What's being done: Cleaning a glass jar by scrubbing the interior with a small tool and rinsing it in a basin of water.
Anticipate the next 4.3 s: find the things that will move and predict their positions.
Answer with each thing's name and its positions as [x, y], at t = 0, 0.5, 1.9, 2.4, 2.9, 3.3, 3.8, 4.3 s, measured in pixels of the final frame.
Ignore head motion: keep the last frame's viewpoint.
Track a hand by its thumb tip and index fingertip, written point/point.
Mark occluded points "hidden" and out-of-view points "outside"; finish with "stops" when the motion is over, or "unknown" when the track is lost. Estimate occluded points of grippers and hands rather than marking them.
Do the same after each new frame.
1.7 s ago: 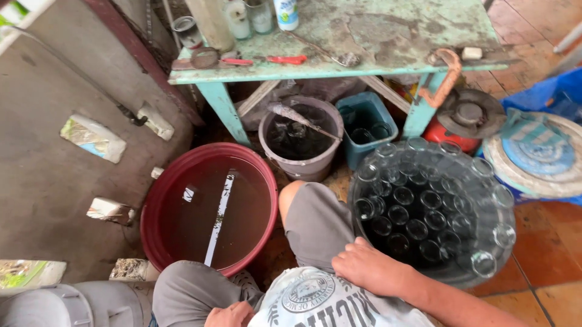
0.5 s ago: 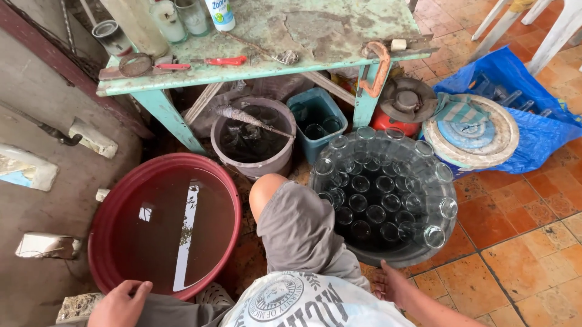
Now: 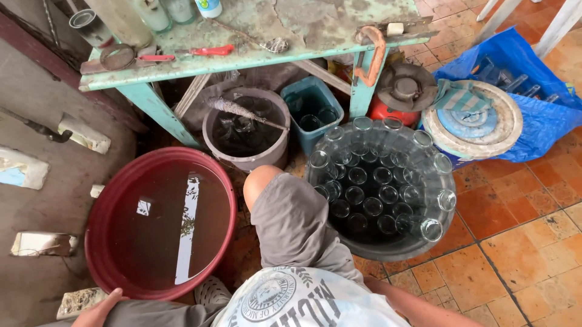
left hand: outside/[128, 288] [114, 308]/[114, 319] [78, 249]/[140, 229] [161, 228]/[163, 220] [174, 236]/[169, 246] [171, 233]/[171, 236] [169, 233]/[169, 232] [168, 233]/[167, 232]
right hand: [350, 265]/[350, 270] [349, 272]/[343, 270] [217, 211]/[223, 207] [230, 205]/[238, 201] [220, 208]/[224, 204] [207, 136]/[209, 136] [230, 151]/[232, 149] [229, 144]/[234, 145]

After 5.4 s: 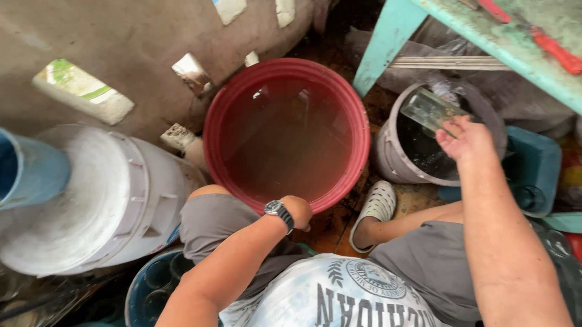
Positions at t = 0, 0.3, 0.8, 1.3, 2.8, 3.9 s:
clear glass jar with label residue: [432, 111] [428, 106] [407, 110] [328, 146] [303, 127] [307, 123]
red-handled utility knife: [553, 49] [553, 49] [553, 49] [553, 49] [483, 69] [351, 112]
left hand: [310, 230]/[302, 221] [310, 207]/[302, 204] [325, 174]/[322, 158] [337, 174]/[317, 128] [289, 112]/[312, 114] [286, 108]/[309, 115]
right hand: [461, 121]/[453, 116] [467, 115]/[454, 118] [440, 106]/[437, 113] [328, 141]/[327, 145] [491, 53]/[480, 45] [353, 124]/[346, 111]

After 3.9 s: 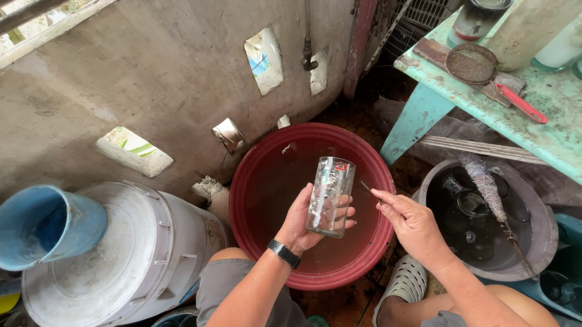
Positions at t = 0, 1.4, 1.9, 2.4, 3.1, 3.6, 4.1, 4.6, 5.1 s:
clear glass jar with label residue: [331, 197] [343, 211] stops
red-handled utility knife: [376, 195] [376, 202] [373, 209] [374, 204] [365, 220] [369, 213] [369, 216] [375, 202] [364, 220]
left hand: [311, 182]/[334, 189] [330, 199]/[349, 204] [334, 199]/[353, 203] [333, 196]/[355, 207] [336, 199]/[341, 189] stops
right hand: [379, 207]/[371, 192] [372, 214]/[363, 206] [375, 223]/[362, 206] [374, 220]/[359, 206] [368, 222]/[356, 211] [375, 216]/[362, 201] [371, 228]/[356, 213] [373, 215]/[364, 210] [368, 224]/[360, 222]

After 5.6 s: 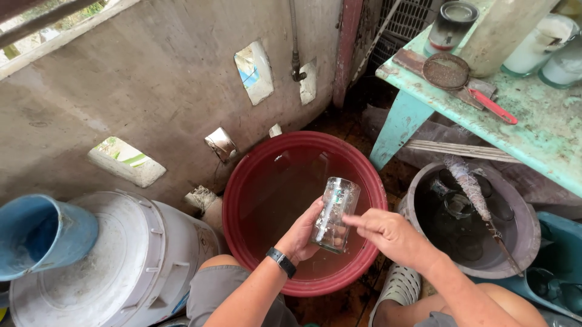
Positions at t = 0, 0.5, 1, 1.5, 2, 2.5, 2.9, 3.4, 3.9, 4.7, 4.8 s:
red-handled utility knife: [352, 224] [358, 212] [356, 210] [343, 237] [361, 203] [351, 215] [362, 196] [344, 235] [359, 200] [342, 234] [351, 211]
right hand: [359, 225]/[347, 224] [364, 222]/[347, 217] [363, 219]/[352, 216] [352, 236]/[342, 239] [362, 217]/[353, 217] [357, 223]/[352, 228] [359, 214]/[357, 218] [351, 232]/[338, 230] [359, 216]/[358, 222] [352, 236]/[335, 226] [360, 218]/[346, 206]

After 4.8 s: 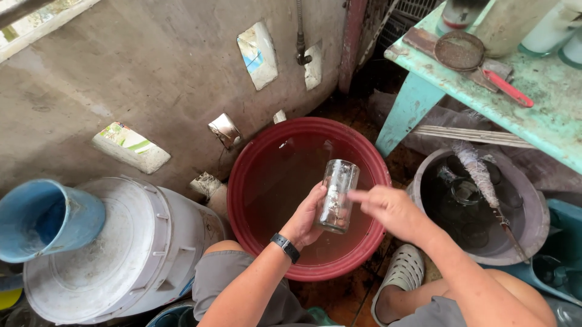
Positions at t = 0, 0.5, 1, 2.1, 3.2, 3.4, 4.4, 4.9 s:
red-handled utility knife: [356, 200] [355, 207] [359, 196] [356, 205] [349, 225] [366, 186] [361, 198] [350, 219]
right hand: [365, 206]/[351, 195] [362, 216]/[350, 216] [362, 206]/[353, 207] [364, 213]/[349, 205] [358, 222]/[344, 219] [368, 200]/[356, 190] [367, 203]/[354, 193] [360, 223]/[346, 220]

